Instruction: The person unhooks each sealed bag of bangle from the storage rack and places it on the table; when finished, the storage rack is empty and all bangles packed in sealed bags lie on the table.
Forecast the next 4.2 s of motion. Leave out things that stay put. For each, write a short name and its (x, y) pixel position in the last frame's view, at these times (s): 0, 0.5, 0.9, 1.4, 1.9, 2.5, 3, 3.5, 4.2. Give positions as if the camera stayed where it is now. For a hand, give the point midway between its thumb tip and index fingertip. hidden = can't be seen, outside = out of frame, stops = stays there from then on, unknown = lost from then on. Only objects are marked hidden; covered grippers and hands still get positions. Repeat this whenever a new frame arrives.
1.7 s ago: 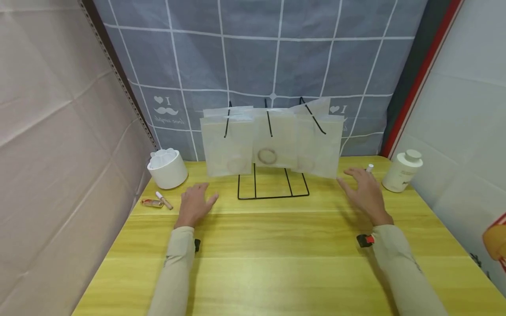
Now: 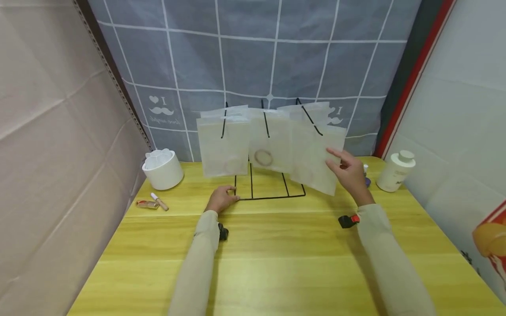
sealed bag with pink bangle: (317, 158) (329, 171) (378, 218) (398, 231) (396, 229) (404, 228) stops
sealed bag with pale bangle: (315, 113) (315, 113) (315, 113) (315, 113) (315, 113) (315, 113) (315, 113) (315, 113) (304, 138)
right hand: (329, 155) (345, 163) (392, 200) (415, 219) (415, 219) (417, 220) (369, 191) (324, 145) (311, 133)

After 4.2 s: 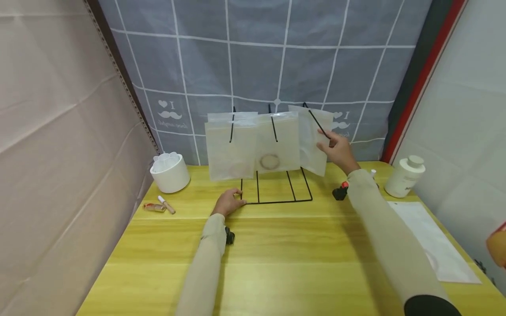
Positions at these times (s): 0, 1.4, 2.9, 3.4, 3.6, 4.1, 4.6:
sealed bag with pale bangle: (313, 140) (329, 168) (352, 230) stops
right hand: (318, 136) (345, 160) (371, 224) (372, 224) (373, 224) (326, 183) (293, 146)

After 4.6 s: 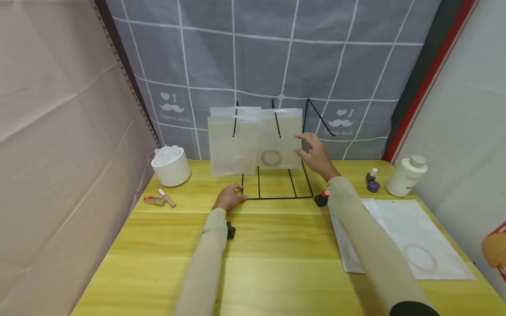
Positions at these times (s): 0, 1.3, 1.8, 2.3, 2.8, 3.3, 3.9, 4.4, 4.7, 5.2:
sealed bag with brown bangle: (280, 140) (278, 147) (281, 158) (288, 167) (305, 185) (315, 233) stops
right hand: (296, 143) (287, 144) (293, 156) (301, 163) (323, 182) (324, 220) (326, 224) (328, 225) (328, 223) (312, 179)

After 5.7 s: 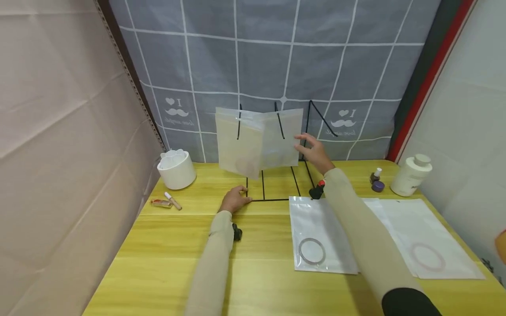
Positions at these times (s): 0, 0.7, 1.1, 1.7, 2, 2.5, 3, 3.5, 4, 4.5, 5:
sealed bag with blue-gray bangle: (281, 139) (280, 144) (282, 148) (287, 162) (289, 165) (289, 193) (276, 238) (272, 237) stops
left hand: (250, 195) (250, 196) (250, 196) (249, 196) (250, 196) (249, 195) (247, 195) (248, 194) (248, 193) (249, 194) (241, 184)
right hand: (297, 141) (288, 141) (289, 145) (297, 159) (302, 166) (302, 195) (286, 225) (282, 228) (288, 221) (317, 193) (316, 194)

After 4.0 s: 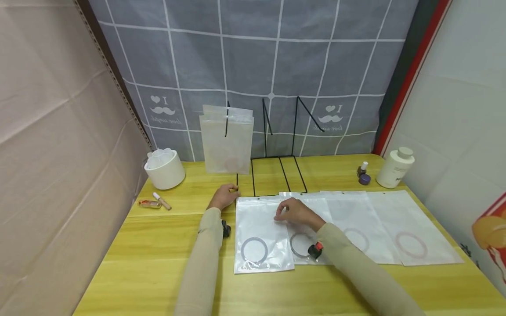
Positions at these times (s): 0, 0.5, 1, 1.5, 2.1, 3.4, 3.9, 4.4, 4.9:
sealed bag with light pink bangle: (226, 145) (226, 145) (226, 145) (227, 146) (229, 152) (220, 199) (213, 240) (213, 241) (218, 242)
left hand: (239, 191) (239, 192) (231, 182) (207, 142) (216, 140) (197, 184) (197, 221) (201, 226) (201, 226)
right hand: (279, 217) (306, 188) stops

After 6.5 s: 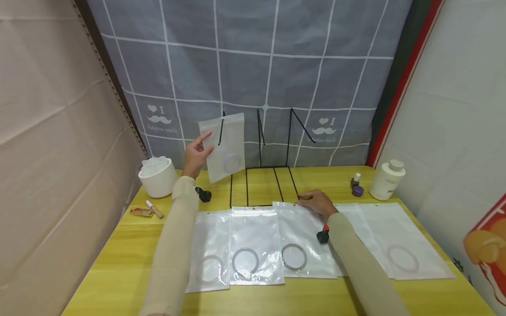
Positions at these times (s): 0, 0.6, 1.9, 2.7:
sealed bag with purple bangle: (224, 147) (222, 159) (159, 269) (158, 257)
left hand: (211, 138) (207, 150) (145, 247) (144, 243)

